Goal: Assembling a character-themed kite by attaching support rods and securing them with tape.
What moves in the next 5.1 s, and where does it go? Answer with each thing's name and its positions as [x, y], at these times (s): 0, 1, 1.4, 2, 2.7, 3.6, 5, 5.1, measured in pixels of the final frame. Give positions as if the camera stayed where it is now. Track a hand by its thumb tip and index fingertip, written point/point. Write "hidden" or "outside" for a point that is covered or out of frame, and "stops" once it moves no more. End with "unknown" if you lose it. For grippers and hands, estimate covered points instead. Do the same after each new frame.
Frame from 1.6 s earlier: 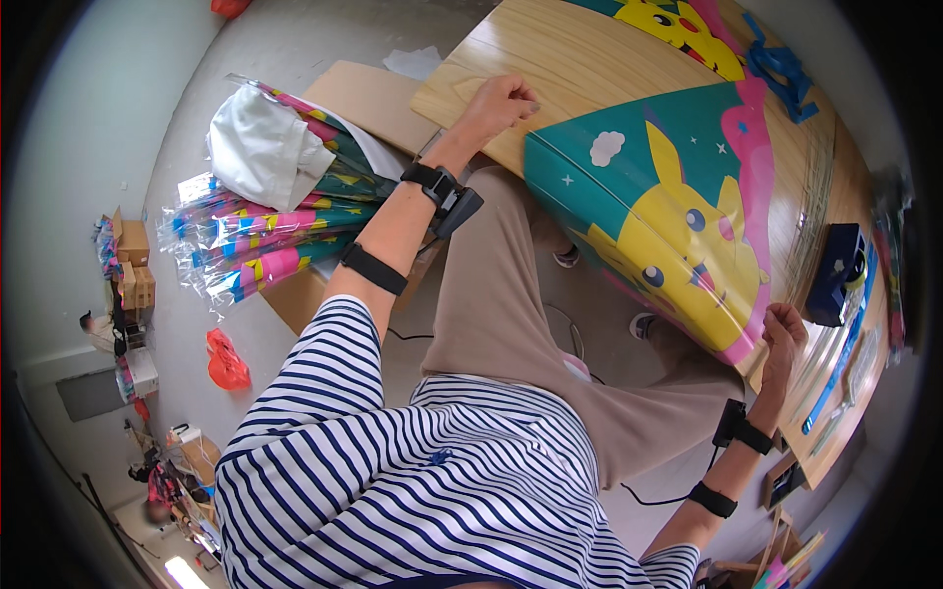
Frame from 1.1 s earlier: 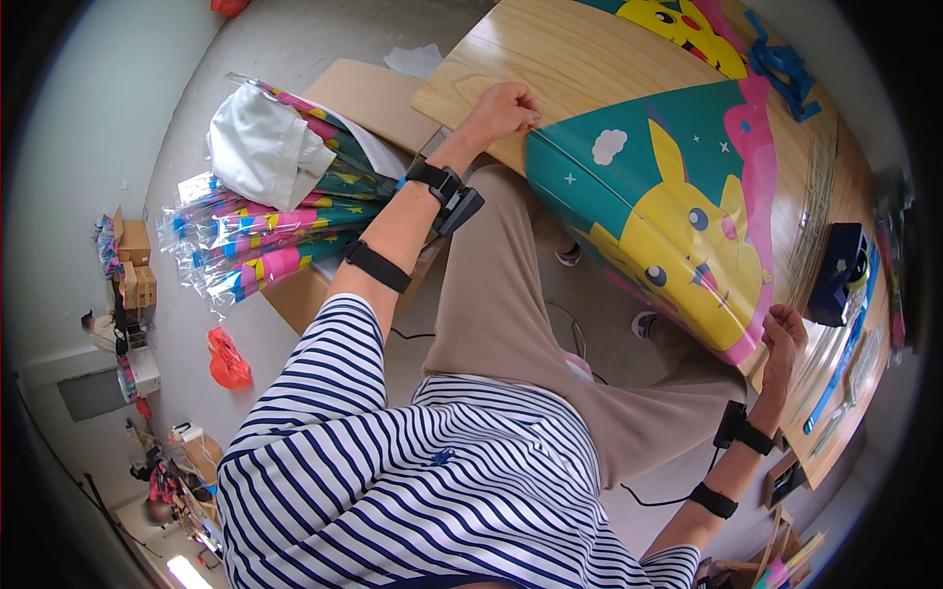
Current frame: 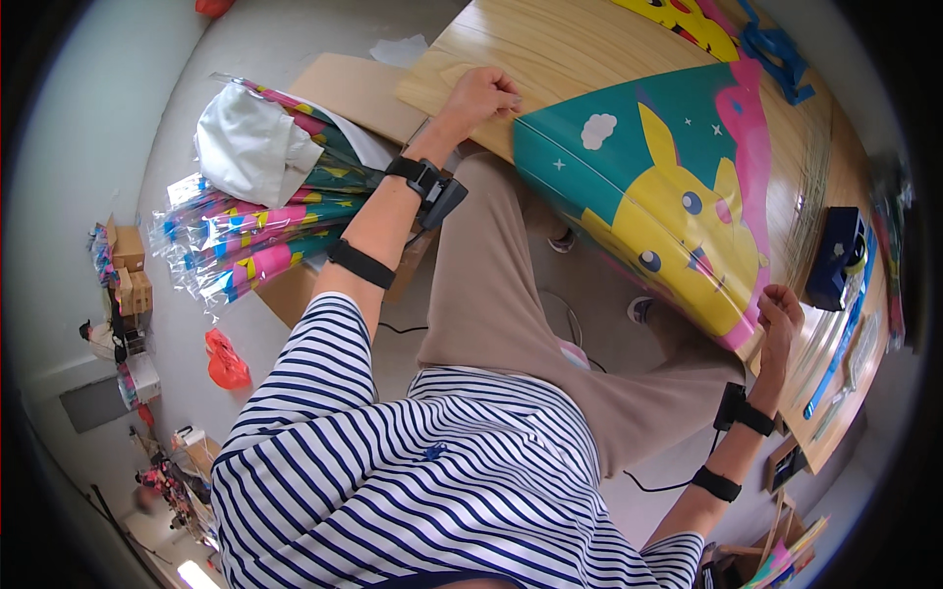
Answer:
left hand: [517, 97]/[515, 95] [515, 103]/[515, 98] [515, 104]/[515, 101] [500, 99]/[498, 96] [504, 110]/[501, 104] [509, 113]/[500, 103] [506, 115]/[488, 107] [505, 114]/[487, 106]
right hand: [763, 297]/[765, 290] [763, 296]/[765, 288] [762, 297]/[764, 288] [756, 290]/[758, 282] [758, 291]/[760, 282] [757, 296]/[759, 285] [742, 298]/[745, 289] [740, 300]/[745, 290]

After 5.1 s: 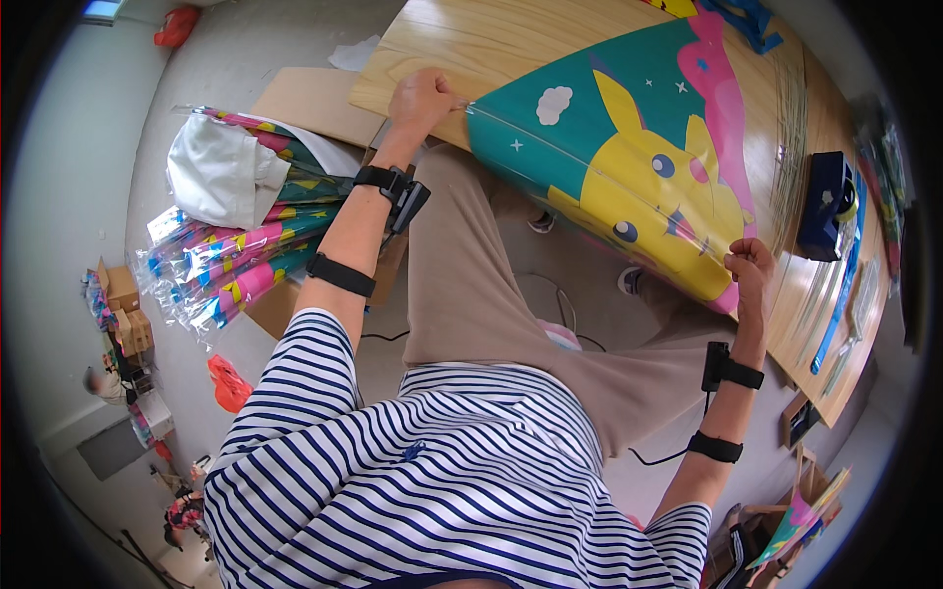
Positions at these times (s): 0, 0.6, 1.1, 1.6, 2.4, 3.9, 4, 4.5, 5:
left hand: [460, 103]/[441, 98] [461, 103]/[441, 98] [458, 105]/[438, 99] [456, 104]/[436, 98] [570, 153]/[561, 142] [589, 162]/[582, 153] [589, 164]/[581, 155] [667, 184]/[667, 172] [678, 216]/[681, 200]

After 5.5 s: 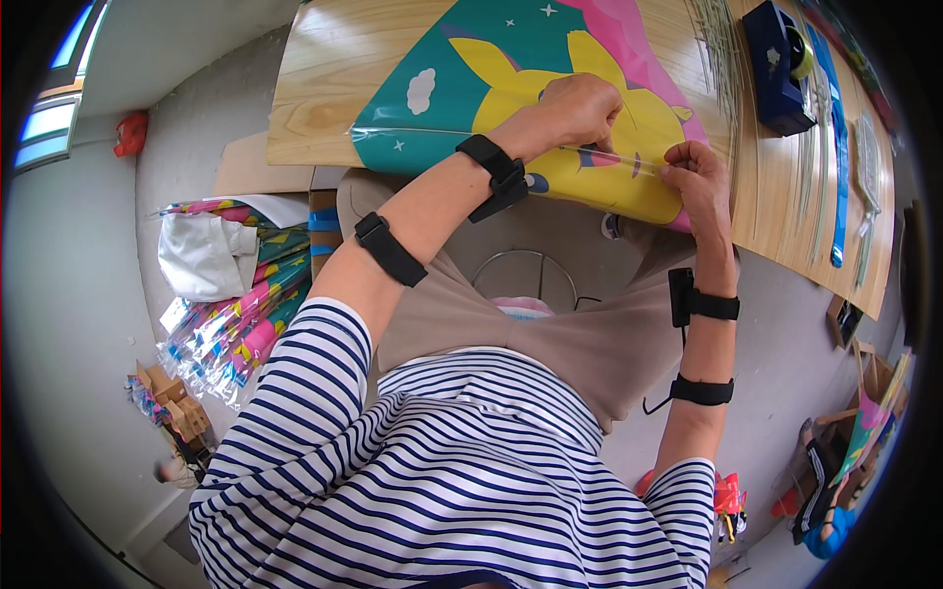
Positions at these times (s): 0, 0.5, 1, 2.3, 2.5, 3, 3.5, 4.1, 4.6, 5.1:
left hand: [604, 145]/[596, 126] [609, 150]/[598, 125] [607, 148]/[597, 125] [609, 152]/[597, 127] [610, 151]/[597, 126] [607, 154]/[595, 126] [605, 154]/[597, 128] [613, 138]/[617, 136] [618, 145]/[623, 138] [615, 152]/[624, 143]

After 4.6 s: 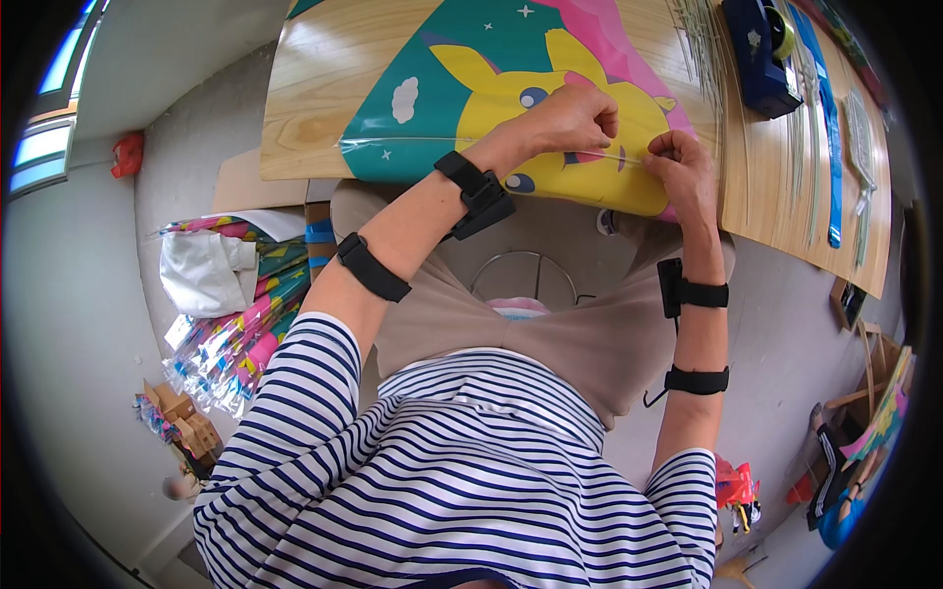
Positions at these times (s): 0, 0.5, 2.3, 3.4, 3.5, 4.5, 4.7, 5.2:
left hand: [604, 140]/[608, 133] [601, 147]/[609, 137] [440, 152]/[428, 125] [436, 173]/[398, 127] [436, 172]/[398, 126] [438, 167]/[399, 122] [438, 166]/[399, 120] [466, 186]/[428, 126]

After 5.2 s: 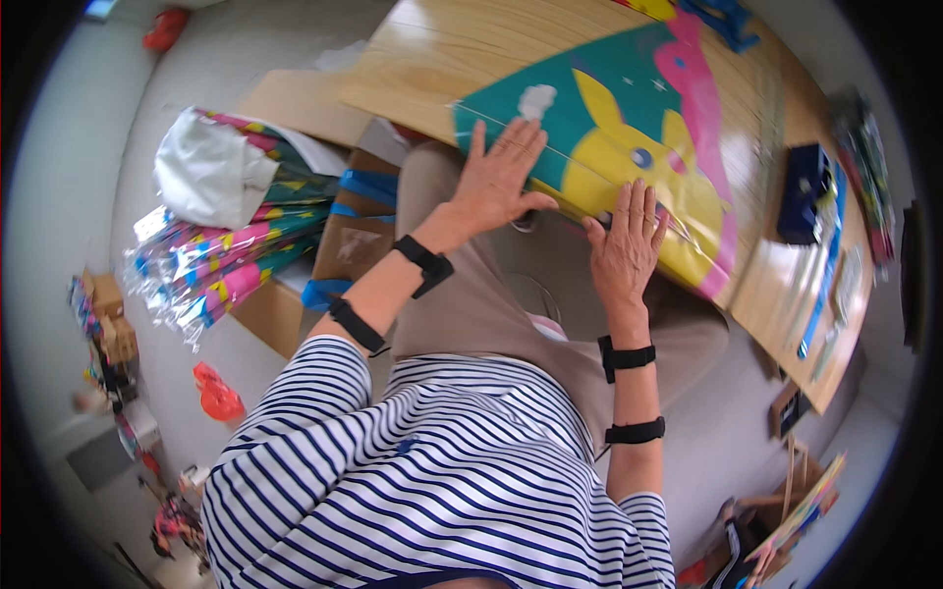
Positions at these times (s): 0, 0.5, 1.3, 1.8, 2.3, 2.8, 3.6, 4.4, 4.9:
left hand: [547, 202]/[537, 134] [448, 125]/[448, 105] [554, 154]/[553, 150] [550, 151]/[549, 145] [547, 151]/[546, 145] [545, 150]/[545, 145] [546, 151]/[546, 144] [547, 151]/[546, 143] [545, 148]/[548, 135]
right hand: [592, 223]/[632, 190] [590, 216]/[619, 183] [650, 207]/[648, 206] [680, 221]/[685, 217] [669, 215]/[679, 217] [690, 231]/[700, 233] [684, 231]/[695, 234] [672, 236]/[692, 241] [715, 228]/[737, 219]

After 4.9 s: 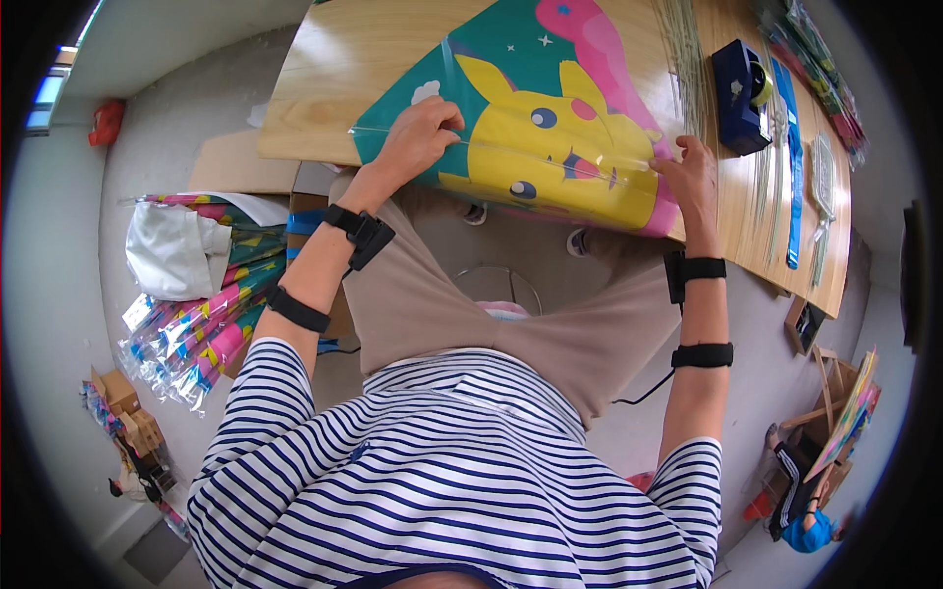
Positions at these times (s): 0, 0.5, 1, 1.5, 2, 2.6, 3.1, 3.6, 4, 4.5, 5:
teal, pink and yellow Pikachu kite: [528, 130] [527, 129] [529, 127] [537, 85] [531, 105] [544, 128] [542, 139] [509, 144] [491, 151] [486, 163] [445, 174]
left hand: [454, 137]/[454, 124] [365, 119]/[355, 100] [376, 117]/[366, 95] [490, 94]/[487, 94] [353, 142]/[353, 133] [379, 129]/[389, 115] [386, 117]/[395, 106] [385, 162]/[380, 165] [394, 151]/[397, 156] [390, 146]/[393, 144] [353, 146]/[349, 143]
right hand: [658, 164]/[681, 148] [639, 118]/[663, 94] [636, 99]/[644, 95] outside outside [707, 41]/[686, 2] [700, 52]/[692, 27] [392, 107]/[383, 94] [392, 107]/[391, 99] [403, 113]/[406, 108] [372, 107]/[378, 104]

